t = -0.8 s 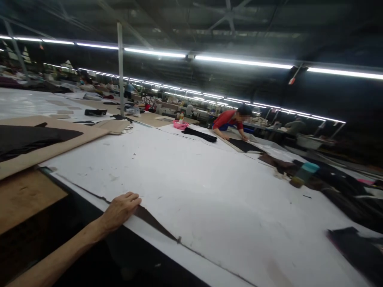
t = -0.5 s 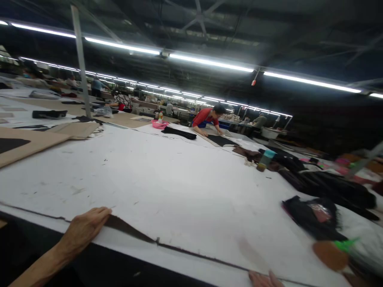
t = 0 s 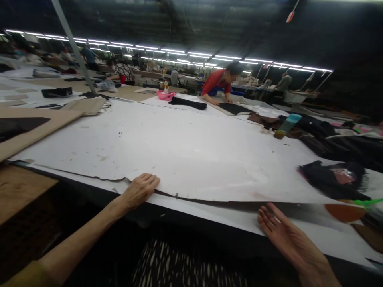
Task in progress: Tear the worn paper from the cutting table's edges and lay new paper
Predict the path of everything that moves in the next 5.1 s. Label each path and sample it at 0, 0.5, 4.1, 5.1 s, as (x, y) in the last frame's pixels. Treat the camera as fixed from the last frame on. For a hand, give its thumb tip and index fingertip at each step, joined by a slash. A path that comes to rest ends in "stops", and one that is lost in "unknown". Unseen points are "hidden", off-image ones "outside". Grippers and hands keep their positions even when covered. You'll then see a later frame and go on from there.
roll of brown-backed paper: hidden hidden (233, 166) (224, 155)
left hand: (152, 186)/(158, 183) (173, 191)/(173, 189) (187, 172)/(184, 164) (212, 165)/(216, 170)
right hand: (273, 211)/(270, 205) (242, 211)/(244, 204) (234, 211)/(225, 198) (226, 164)/(231, 153)

